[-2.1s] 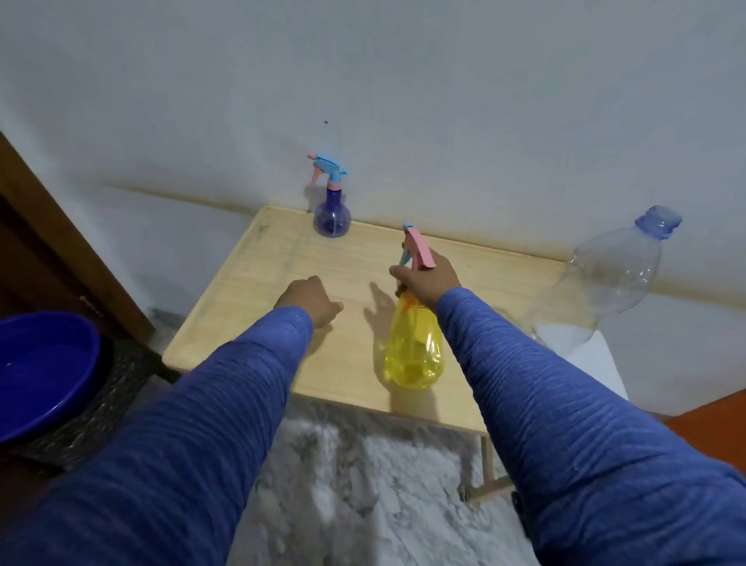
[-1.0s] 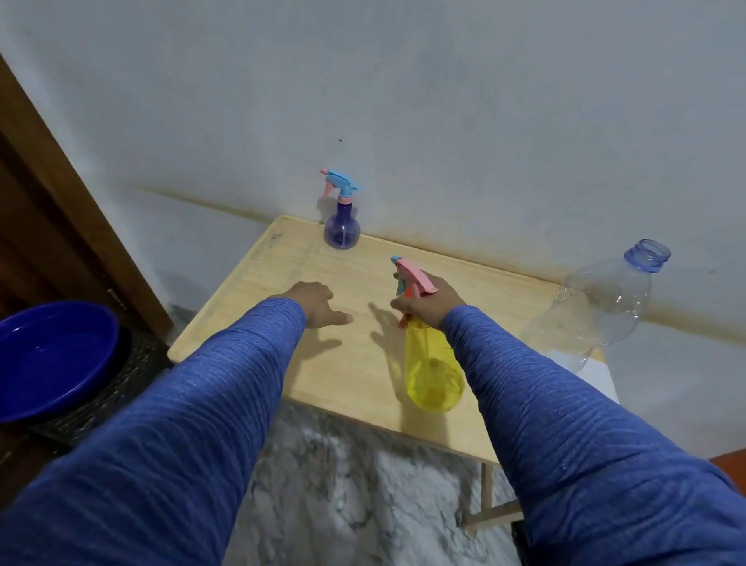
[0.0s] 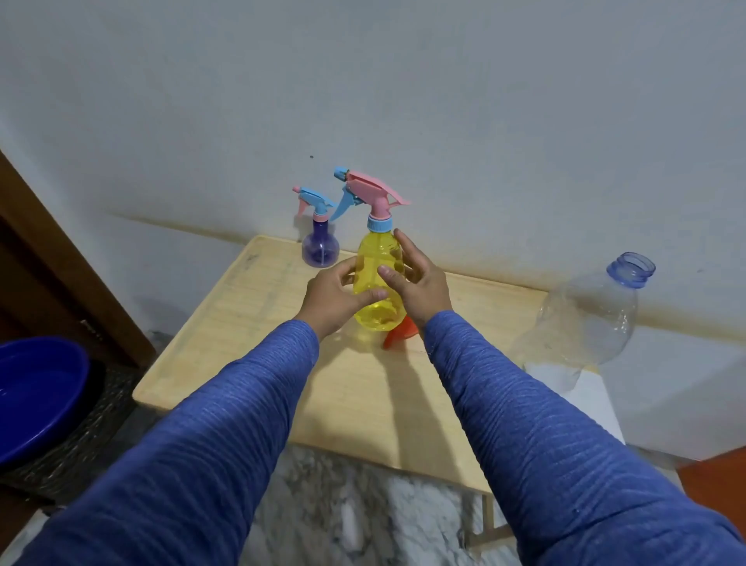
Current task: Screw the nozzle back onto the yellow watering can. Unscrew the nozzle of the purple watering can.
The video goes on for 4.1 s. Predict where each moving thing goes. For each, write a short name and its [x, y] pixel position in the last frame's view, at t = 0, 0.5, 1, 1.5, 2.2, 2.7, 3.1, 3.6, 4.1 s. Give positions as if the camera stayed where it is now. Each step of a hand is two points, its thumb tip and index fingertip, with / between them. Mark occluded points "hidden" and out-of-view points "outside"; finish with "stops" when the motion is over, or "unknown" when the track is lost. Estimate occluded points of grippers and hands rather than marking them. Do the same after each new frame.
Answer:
yellow spray bottle: [379, 271] [392, 239] [396, 245] stops
purple spray bottle body: [321, 247] [321, 247] [321, 247] [321, 247] [321, 247] [318, 245] [320, 249] [331, 261] [339, 347]
blue spray nozzle with pink trigger: [315, 201] [315, 201] [315, 201] [315, 201] [315, 201] [315, 200] [319, 201] [328, 204] [338, 293]
left hand: [386, 290]/[370, 258] [394, 258]/[385, 229] [399, 259]/[390, 231] [399, 259]/[382, 230] [317, 254]/[309, 251] [309, 249]/[300, 231] [317, 256]/[313, 232] [326, 270]/[320, 240] [355, 372]/[336, 324]
right hand: [376, 271]/[393, 232] [392, 242]/[406, 215] [399, 249]/[411, 226] [400, 252]/[420, 229] [367, 258]/[377, 263] [311, 237]/[325, 221] [314, 231]/[324, 220] [322, 242]/[333, 227] [332, 335]/[343, 315]

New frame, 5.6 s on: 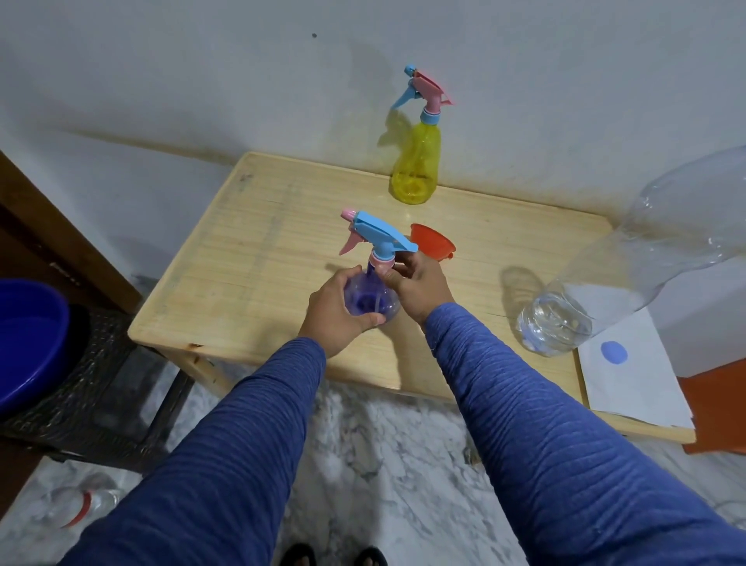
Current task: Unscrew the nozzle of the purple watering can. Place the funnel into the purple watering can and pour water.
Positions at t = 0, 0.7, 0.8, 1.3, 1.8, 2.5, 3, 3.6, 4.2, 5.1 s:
blue spray nozzle with pink trigger: [380, 236] [381, 233] [381, 236] [387, 242] [389, 237] [390, 236] [364, 155] [427, 163] [477, 264] [471, 270]
red funnel: [431, 243] [431, 243] [431, 243] [431, 243] [431, 243] [431, 243] [431, 243] [431, 243] [431, 243] [413, 256]
right hand: [377, 267]/[378, 250] [365, 264]/[389, 254] [371, 265]/[382, 251] [376, 273]/[384, 245] [382, 268]/[380, 243] [373, 268]/[376, 248] [355, 196]/[380, 182] [422, 187]/[441, 196] [465, 272]/[483, 288] [438, 251]/[431, 250]

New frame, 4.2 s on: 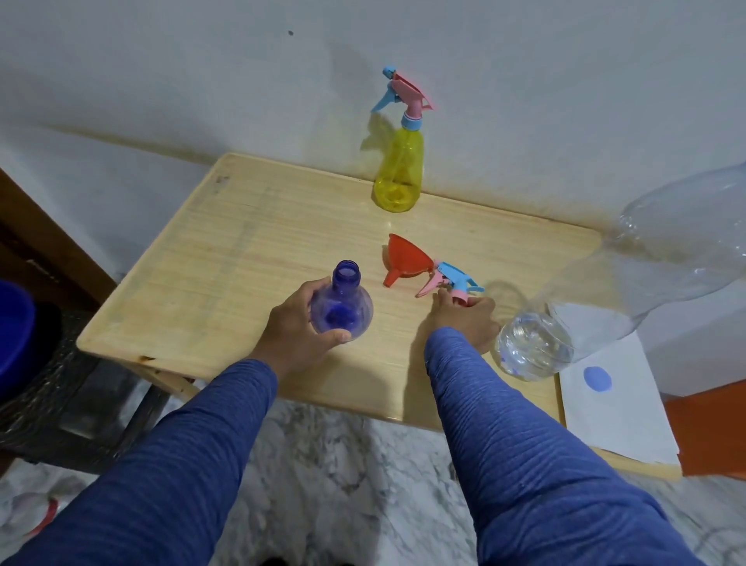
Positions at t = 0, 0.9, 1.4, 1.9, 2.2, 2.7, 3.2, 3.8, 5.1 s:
red funnel: [406, 258] [385, 269] [373, 204] [350, 245] stops
large clear plastic bottle: [621, 275] [621, 275] [621, 275] [621, 275] [621, 275] [621, 275] [639, 262] [489, 265] [549, 231]
right hand: [443, 286]/[462, 304] [414, 265]/[406, 263] [411, 228]/[403, 222] [387, 264]/[381, 256] [415, 267]/[439, 218] [578, 289]/[721, 276] [569, 258]/[697, 256] [452, 302]/[481, 202] [522, 247]/[474, 170]

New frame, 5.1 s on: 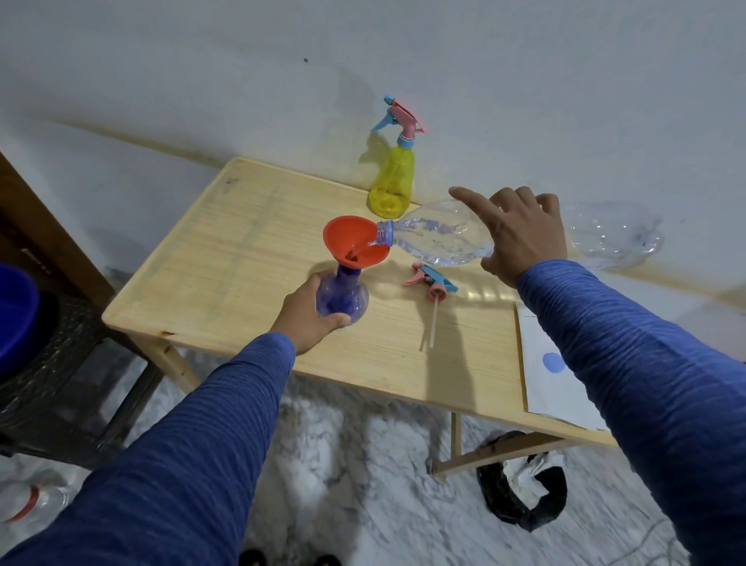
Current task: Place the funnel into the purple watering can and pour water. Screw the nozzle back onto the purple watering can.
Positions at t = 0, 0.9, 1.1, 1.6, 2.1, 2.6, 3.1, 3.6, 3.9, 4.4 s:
red funnel: [356, 242] [356, 242] [356, 242] [356, 242] [356, 242] [356, 242] [357, 237] [367, 232] [387, 210] [383, 252]
large clear plastic bottle: [513, 233] [483, 246] [499, 242] [546, 252] [551, 246] stops
right hand: [493, 247]/[457, 184] [460, 279]/[476, 200] [473, 263]/[519, 191] [505, 252]/[600, 235] [514, 274]/[593, 286] [388, 279]/[399, 246] [375, 256]/[372, 244] [390, 232]/[384, 222] [409, 212]/[403, 204] [401, 244]/[393, 239]

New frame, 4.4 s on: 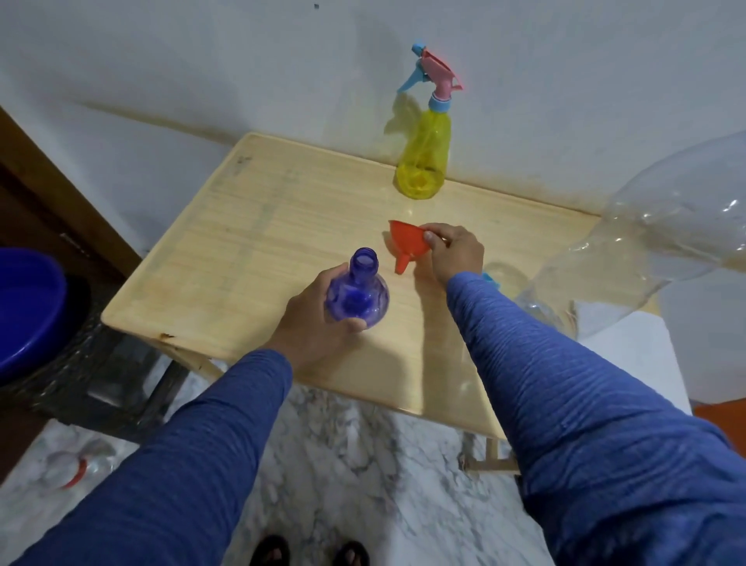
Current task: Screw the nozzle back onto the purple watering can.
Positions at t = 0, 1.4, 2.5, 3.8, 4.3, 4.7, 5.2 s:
blue spray nozzle with pink trigger: [490, 281] [474, 91] [358, 237] [377, 228] stops
right hand: [430, 233]/[421, 226] [450, 137]/[481, 126] [343, 265]/[360, 242] [346, 259]/[353, 252] [355, 256]/[364, 254] [352, 255]/[369, 249] [358, 254]/[362, 253]

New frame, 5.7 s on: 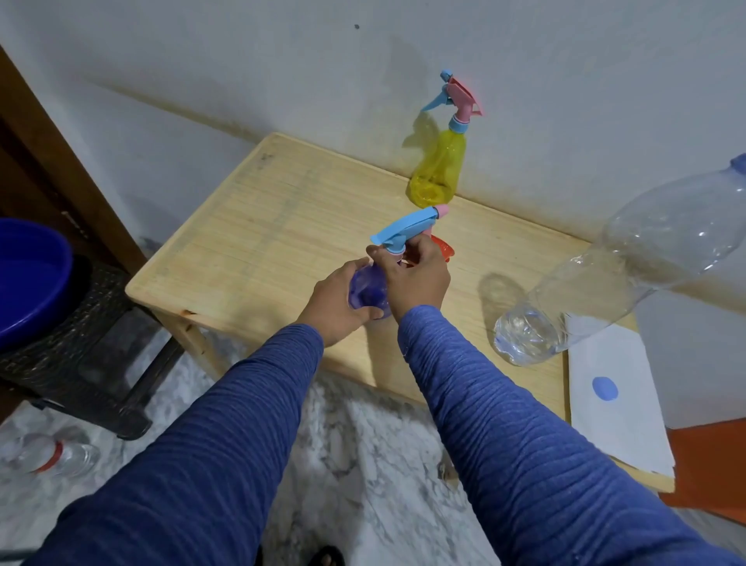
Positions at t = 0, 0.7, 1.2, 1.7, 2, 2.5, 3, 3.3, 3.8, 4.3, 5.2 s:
right hand: [374, 244]/[392, 239] [373, 245]/[392, 242] [373, 244]/[386, 242] [377, 249]/[384, 250] [375, 258]/[385, 255] [373, 252]/[387, 246] [372, 251]/[389, 245] [369, 251]/[382, 247] [373, 250]/[386, 243] [374, 255]/[385, 242] [370, 236]/[429, 229]

